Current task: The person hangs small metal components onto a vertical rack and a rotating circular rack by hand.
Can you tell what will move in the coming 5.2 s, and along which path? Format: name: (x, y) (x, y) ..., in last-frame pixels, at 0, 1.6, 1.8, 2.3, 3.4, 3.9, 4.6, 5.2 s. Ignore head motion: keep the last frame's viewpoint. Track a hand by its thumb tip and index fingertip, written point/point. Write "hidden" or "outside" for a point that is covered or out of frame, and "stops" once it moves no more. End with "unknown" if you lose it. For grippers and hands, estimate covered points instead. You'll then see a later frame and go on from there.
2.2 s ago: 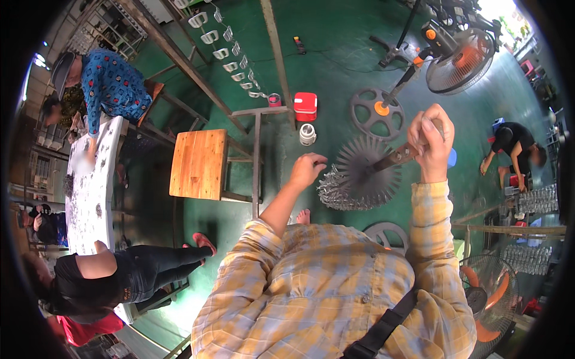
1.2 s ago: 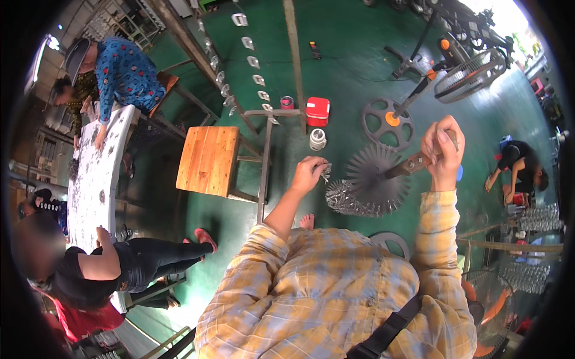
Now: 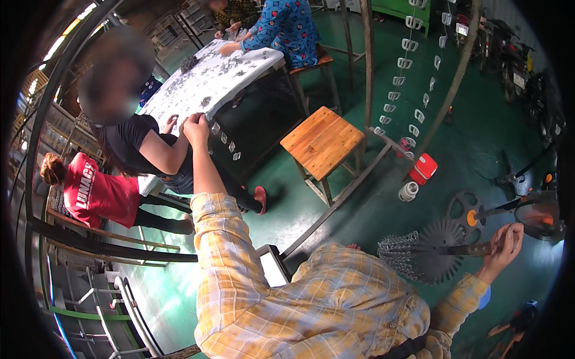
metal pole rack with spoked discs: (440, 250) hidden hidden (437, 247) (429, 243) (430, 243) (432, 243) (445, 245)
wire string of silver buckles: (222, 136) (243, 192) (240, 189) (237, 181) (231, 154) (228, 153) (226, 152) (216, 152)
left hand: (203, 115)/(202, 114) (231, 185)/(229, 185) (227, 185)/(226, 184) (226, 170)/(226, 168) (225, 149)/(227, 148) (225, 148)/(226, 146) (224, 150)/(225, 148) (211, 151)/(213, 148)

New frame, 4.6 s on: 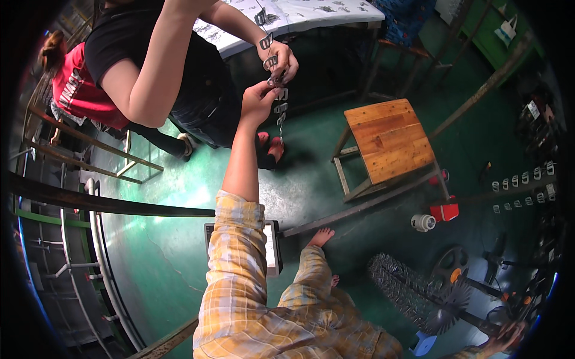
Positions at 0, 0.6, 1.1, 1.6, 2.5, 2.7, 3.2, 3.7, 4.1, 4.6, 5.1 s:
wire string of silver buckles: (280, 93) (267, 88) (258, 85) (252, 74) (269, 88) (272, 89) (269, 85) (274, 76) (278, 71) (306, 47) (306, 47)
left hand: (278, 90)/(281, 87) (261, 83)/(265, 80) (250, 77)/(255, 73) (244, 65)/(246, 61) (266, 82)/(270, 81) (269, 81)/(274, 82) (267, 86)/(273, 85) (267, 83)/(274, 82) (267, 84)/(273, 84) (247, 82)/(251, 68) unknown

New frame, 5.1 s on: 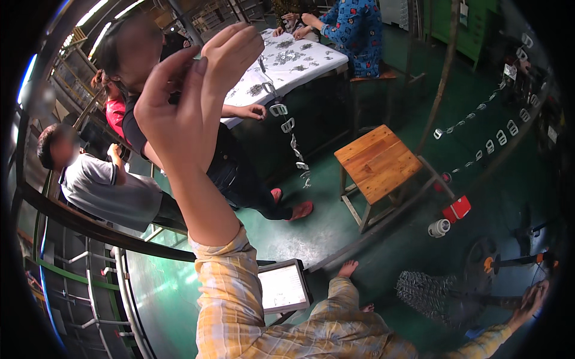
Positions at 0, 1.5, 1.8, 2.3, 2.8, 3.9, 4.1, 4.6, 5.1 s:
wire string of silver buckles: (286, 124) (286, 124) (348, 95) (366, 97) (415, 149) (465, 224) (467, 231) (465, 235) (468, 238)

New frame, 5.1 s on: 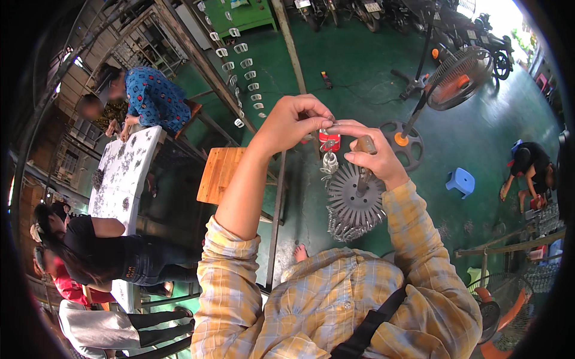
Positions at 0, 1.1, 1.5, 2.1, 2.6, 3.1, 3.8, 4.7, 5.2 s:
metal pole rack with spoked discs: (357, 195) (363, 190) (360, 188) (360, 185) (362, 186) (362, 187) (363, 188) (365, 189) (362, 183)
wire string of silver buckles: (327, 154) (309, 179) (325, 197) (347, 215) (351, 219) (351, 219) hidden hidden hidden
left hand: (326, 123)/(326, 120) (303, 158)/(302, 157) (320, 184)/(319, 182) (339, 203)/(339, 200) (345, 206)/(346, 203) (347, 206)/(348, 202) (314, 245)/(310, 242) (301, 257)/(300, 258) (308, 268)/(307, 267)
right hand: (352, 159)/(335, 133) (401, 160)/(387, 130) (411, 158)/(403, 134) (415, 151)/(415, 133) (415, 151)/(414, 132) unknown

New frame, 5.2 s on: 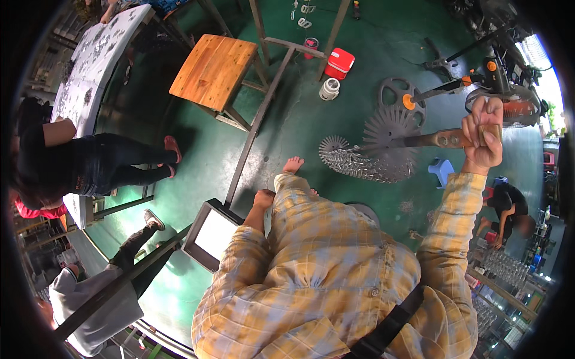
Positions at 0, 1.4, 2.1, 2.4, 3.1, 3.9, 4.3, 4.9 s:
wire string of silver buckles: hidden hidden hidden hidden (331, 139) (163, 92) (130, 116) (111, 127)
left hand: (273, 193)/(273, 192) (344, 132)/(348, 122) (335, 130)/(336, 123) (354, 140)/(357, 133) (341, 125)/(340, 120) (124, 60)/(123, 57) (84, 96)/(83, 96) (70, 123)/(68, 126)
right hand: (490, 135)/(487, 111) (494, 141)/(494, 115) (498, 132)/(497, 106) (492, 127)/(492, 102) (481, 122)/(481, 103) (474, 114)/(475, 95) stops

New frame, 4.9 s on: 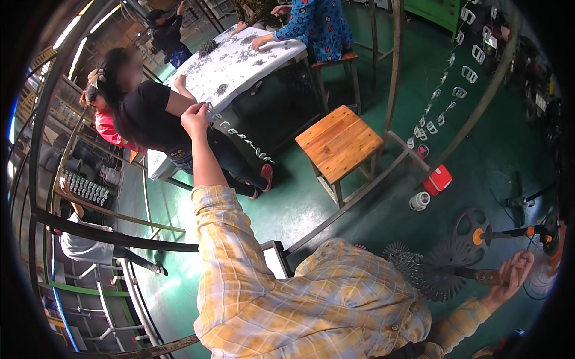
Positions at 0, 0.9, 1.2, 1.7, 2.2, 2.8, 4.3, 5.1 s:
wire string of silver buckles: (239, 136) (232, 146) (232, 147) (228, 153) (214, 158) (196, 174) (197, 184) (194, 180)
left hand: (206, 104)/(202, 105) (198, 113)/(193, 115) (195, 115)/(191, 116) (188, 116)/(185, 117) (171, 125)/(168, 124) (145, 140)/(143, 139) (136, 147)/(133, 144) (133, 138)/(130, 136)

